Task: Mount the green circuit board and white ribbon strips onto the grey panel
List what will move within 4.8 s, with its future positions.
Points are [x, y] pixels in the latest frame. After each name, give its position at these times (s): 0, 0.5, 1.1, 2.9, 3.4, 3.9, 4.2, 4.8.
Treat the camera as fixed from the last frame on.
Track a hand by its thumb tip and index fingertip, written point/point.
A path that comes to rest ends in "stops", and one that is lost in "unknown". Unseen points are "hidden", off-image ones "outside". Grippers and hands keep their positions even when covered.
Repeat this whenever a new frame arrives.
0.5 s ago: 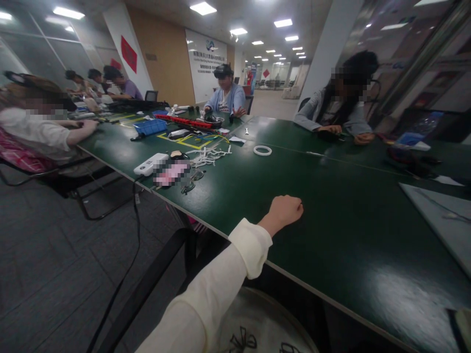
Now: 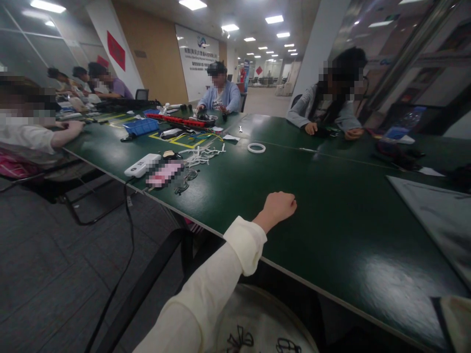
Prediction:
green circuit board in black frame with wires: hidden [361, 180] [301, 189] [305, 194] [304, 191] [304, 190] [298, 183] [300, 186]
white ribbon strip: hidden [380, 173] [312, 181] [319, 187] stops
white ribbon strip: hidden [370, 189] [314, 205] [321, 205] stops
long white ribbon strip: hidden hidden outside outside [448, 219] [367, 202] [290, 186] [289, 200]
left hand: [297, 204]/[291, 210] [302, 206]/[294, 211] [302, 205]/[307, 192] [315, 218]/[313, 194] [315, 217]/[315, 195] [314, 216]/[314, 194] [310, 216]/[311, 201] [308, 214]/[313, 197]

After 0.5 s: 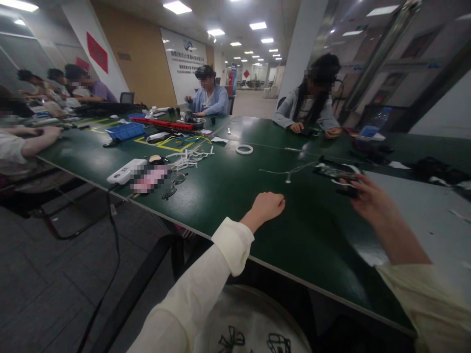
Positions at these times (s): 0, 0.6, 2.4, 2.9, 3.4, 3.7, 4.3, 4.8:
green circuit board in black frame with wires: [337, 176] [285, 187] [288, 191] [287, 188] [287, 188] [282, 181] stops
grey flat panel: [429, 224] [429, 224] [429, 224] [429, 224] [429, 224] [429, 224] [429, 224] [470, 248]
white ribbon strip: [352, 168] [294, 178] [300, 184] stops
white ribbon strip: [343, 183] [295, 201] [301, 200] stops
long white ribbon strip: hidden outside [458, 214] [408, 206] [339, 195] [268, 185] [269, 197] [273, 202]
left hand: [286, 202]/[280, 208] [286, 202]/[290, 189] [298, 213]/[296, 191] [297, 212]/[297, 191] [297, 211]/[297, 191] [294, 212]/[294, 197] [292, 210]/[296, 194] [290, 205]/[294, 188]
right hand: [355, 183]/[358, 174] [297, 189]/[292, 186] [452, 212]/outside unknown

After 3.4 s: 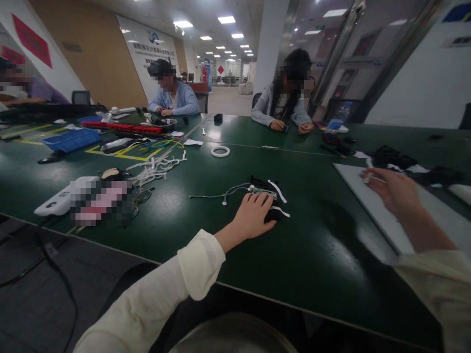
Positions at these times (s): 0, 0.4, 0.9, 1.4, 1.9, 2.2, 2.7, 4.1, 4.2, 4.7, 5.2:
grey flat panel: [405, 214] [405, 214] [405, 214] [432, 236] [421, 235] [394, 224] [390, 224] stops
long white ribbon strip: [318, 207] [236, 213] [241, 223] [248, 221] [247, 218] [249, 217] [252, 213] stops
left hand: [277, 221]/[275, 198] [274, 222]/[273, 204] [272, 220]/[275, 201] [269, 215]/[272, 194] [272, 215]/[271, 194] [270, 215]/[270, 194] [265, 204]/[271, 195] stops

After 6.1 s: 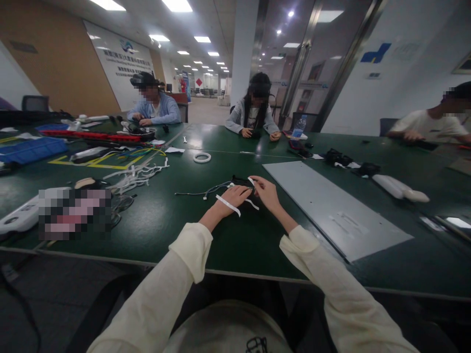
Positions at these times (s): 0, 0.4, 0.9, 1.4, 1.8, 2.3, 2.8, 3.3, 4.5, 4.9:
green circuit board in black frame with wires: [241, 186] [241, 185] [240, 187] [238, 185] [236, 185] [236, 186] [234, 183] [229, 176] [246, 194] [247, 194]
grey flat panel: [327, 203] [327, 203] [327, 203] [327, 203] [326, 202] [327, 204] [317, 203] [281, 209] [244, 204] [245, 203]
white ribbon strip: [252, 183] [251, 182] [250, 183] [249, 182] [249, 182] [249, 182] [249, 182] [240, 166] [256, 187] [256, 187]
white ribbon strip: [252, 203] [252, 203] [252, 203] [252, 203] [252, 203] [252, 203] [252, 203] [241, 184] [258, 203] [258, 203]
long white ribbon strip: [229, 205] [229, 205] [230, 205] [228, 205] [227, 205] [227, 205] [224, 202] [213, 193] [237, 200] [238, 199]
left hand: [244, 197]/[251, 192] [244, 197]/[251, 192] [245, 197]/[251, 193] [243, 196]/[250, 191] [240, 196]/[248, 190] [241, 197]/[248, 191] [239, 194]/[246, 188] [231, 183]/[238, 174] [252, 201]/[257, 194] [254, 202]/[259, 194]
right hand: [255, 183]/[250, 178] [255, 185]/[252, 181] [255, 189]/[251, 184] [275, 177]/[277, 170] [276, 187]/[280, 178] [272, 187]/[276, 179] [264, 189]/[263, 182] [237, 214]/[229, 209] [224, 242]/[216, 238] [225, 242]/[216, 238]

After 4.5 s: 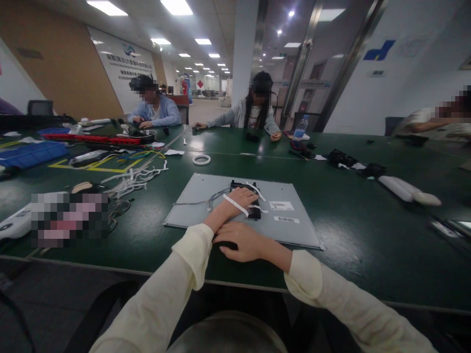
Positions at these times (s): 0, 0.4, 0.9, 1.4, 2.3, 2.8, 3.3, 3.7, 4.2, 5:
green circuit board in black frame with wires: [246, 198] [247, 198] [246, 197] [247, 197] [247, 194] [242, 194] [242, 192] [243, 192] [246, 193] [256, 206]
white ribbon strip: [255, 190] [255, 190] [255, 190] [255, 190] [257, 188] [258, 197] hidden hidden hidden [271, 186]
white ribbon strip: [258, 208] [258, 208] [258, 208] [258, 208] [256, 208] [254, 208] [248, 207] [249, 207] [250, 207] [257, 218]
long white ribbon strip: [236, 204] [237, 204] [235, 203] [223, 201] [221, 199] [217, 194] [218, 197] stops
left hand: [253, 206]/[257, 198] [254, 206]/[260, 198] [249, 206]/[257, 198] [241, 206]/[245, 191] [235, 198]/[242, 194] [230, 192]/[236, 188] [239, 194]/[236, 188] [242, 202]/[237, 188] [242, 203]/[241, 191] [242, 211]/[250, 201]
right hand: [222, 250]/[213, 246] [223, 250]/[213, 246] [230, 234]/[220, 232] [265, 190]/[262, 182] [260, 191]/[259, 181] [263, 193]/[261, 185] [252, 208]/[253, 206] [256, 211]/[255, 210] [258, 210]/[260, 210] [271, 190]/[273, 189]

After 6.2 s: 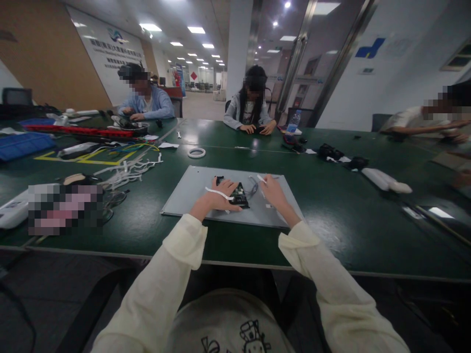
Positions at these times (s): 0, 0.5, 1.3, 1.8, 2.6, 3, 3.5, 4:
white ribbon strip: [261, 178] [252, 179] [240, 184] [238, 186] [237, 187] [242, 182] [247, 178] [244, 178]
long white ribbon strip: [219, 193] [216, 191] [189, 213] [194, 205] [199, 202] [199, 203] [202, 205] [203, 206]
left hand: [241, 209]/[240, 185] [237, 209]/[239, 185] [212, 204]/[214, 192] [217, 203]/[216, 193] [222, 209]/[215, 192] [224, 211]/[213, 190] [220, 201]/[216, 193] [220, 202]/[215, 192]
right hand: [263, 182]/[262, 183] [254, 184]/[254, 185] [244, 188]/[240, 184] [243, 190]/[239, 185] [242, 191]/[238, 185] [245, 187]/[242, 184] [250, 182]/[250, 183] [249, 183]/[248, 183]

